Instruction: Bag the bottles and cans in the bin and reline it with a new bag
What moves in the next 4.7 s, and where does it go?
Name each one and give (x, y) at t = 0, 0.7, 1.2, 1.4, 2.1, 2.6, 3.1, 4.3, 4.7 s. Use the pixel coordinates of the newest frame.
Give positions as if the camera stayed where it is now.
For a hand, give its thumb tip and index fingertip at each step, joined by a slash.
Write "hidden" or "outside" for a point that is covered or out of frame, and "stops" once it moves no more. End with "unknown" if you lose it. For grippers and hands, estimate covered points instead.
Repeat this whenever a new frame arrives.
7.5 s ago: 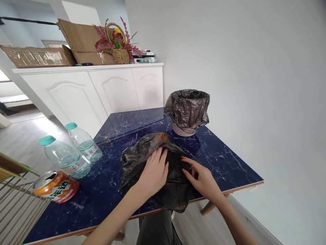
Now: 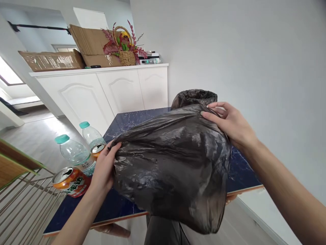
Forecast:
black plastic trash bag: (173, 167) (160, 174) (168, 172) (167, 174) (159, 180) (166, 181) (182, 168) (163, 173) (172, 178)
right hand: (202, 114)/(207, 107) (172, 182)/(172, 162) (135, 168)/(141, 152) (133, 174)/(141, 157) (185, 225)/(170, 185) (213, 187)/(200, 180) (150, 193)/(145, 168) (171, 172)/(168, 151) (150, 207)/(146, 178)

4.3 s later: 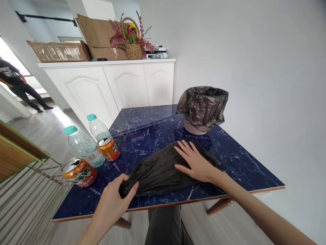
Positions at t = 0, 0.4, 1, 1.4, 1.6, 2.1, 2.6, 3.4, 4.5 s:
black plastic trash bag: (168, 169) (181, 174) (181, 173) (181, 172) (181, 173) (183, 177) (189, 172) (186, 169) (206, 156)
left hand: (137, 182)/(130, 187) (170, 218)/(159, 184) (183, 185)/(184, 165) (184, 182)/(185, 164) (182, 188)/(182, 166) (171, 203)/(172, 184) (171, 164)/(174, 154) (181, 170)/(185, 156) (167, 156)/(166, 149)
right hand: (176, 168)/(174, 147) (158, 200)/(153, 172) (177, 162)/(175, 144) (176, 164)/(172, 153) (178, 168)/(174, 154) (209, 199)/(188, 191) (203, 167)/(198, 151) (186, 176)/(184, 160) (199, 169)/(197, 155)

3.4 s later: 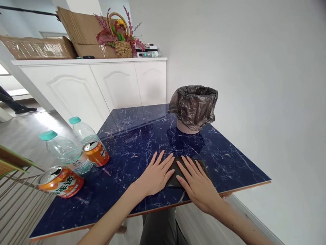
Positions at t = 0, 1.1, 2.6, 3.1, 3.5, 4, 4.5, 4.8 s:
black plastic trash bag: (178, 172) (198, 156) (215, 151) (218, 147) (220, 149) (215, 149) stops
left hand: (174, 173)/(178, 158) (159, 159)/(158, 152) (175, 191)/(177, 172) (176, 190)/(177, 172) (174, 189)/(176, 172) (139, 182)/(142, 165) (137, 180)/(140, 166) (137, 179)/(140, 166)
right hand: (178, 179)/(176, 162) (192, 170)/(190, 156) (212, 167)/(206, 155) (214, 146)/(215, 137) (206, 154)/(204, 143) (178, 165)/(178, 174) (181, 164)/(180, 171) (181, 164)/(179, 171)

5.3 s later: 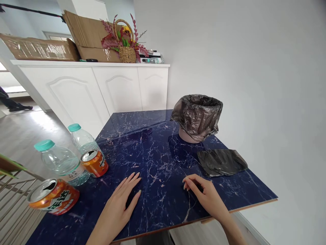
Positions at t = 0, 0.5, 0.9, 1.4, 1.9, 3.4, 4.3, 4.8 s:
small bin with black liner: (197, 118) (197, 118) (197, 118) (197, 118) (194, 119) (161, 158) stops
clear bottle with teal cap: (84, 142) (84, 142) (84, 142) (84, 142) (84, 142) (84, 142) (85, 125) (144, 122)
left hand: (139, 194)/(142, 178) (138, 194)/(141, 177) (137, 194)/(140, 178) (136, 196)/(140, 180) (135, 195)/(139, 181) (102, 207)/(108, 196) (80, 112)/(73, 102) (126, 90)/(120, 58)
right hand: (186, 179)/(184, 185) (185, 180)/(182, 186) (184, 180)/(182, 186) (192, 163)/(188, 160) (194, 108)/(195, 109) (205, 173)/(204, 164) (197, 179)/(195, 185) (196, 179)/(195, 186)

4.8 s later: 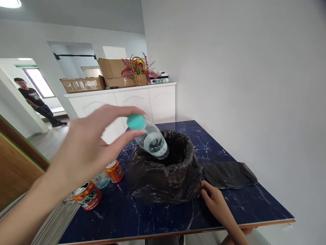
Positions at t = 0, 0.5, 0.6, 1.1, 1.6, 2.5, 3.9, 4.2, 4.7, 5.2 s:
orange soda can: (115, 171) (115, 171) (115, 171) (115, 171) (115, 171) (115, 171) (118, 170) (113, 132) (160, 154) (158, 156)
clear bottle with teal cap: (151, 140) (161, 153) (161, 155) (149, 159) stops
clear bottle with teal cap: (101, 179) (101, 179) (101, 179) (101, 179) (101, 179) (127, 128) (171, 164) stops
left hand: (139, 132)/(137, 113) (159, 149)/(158, 143) (159, 152)/(157, 146) (156, 153)/(153, 157) (107, 141)/(99, 136) (106, 124)/(104, 107) (123, 169)/(121, 161) (118, 133)/(106, 126) (161, 142)/(156, 127) (109, 161)/(100, 148)

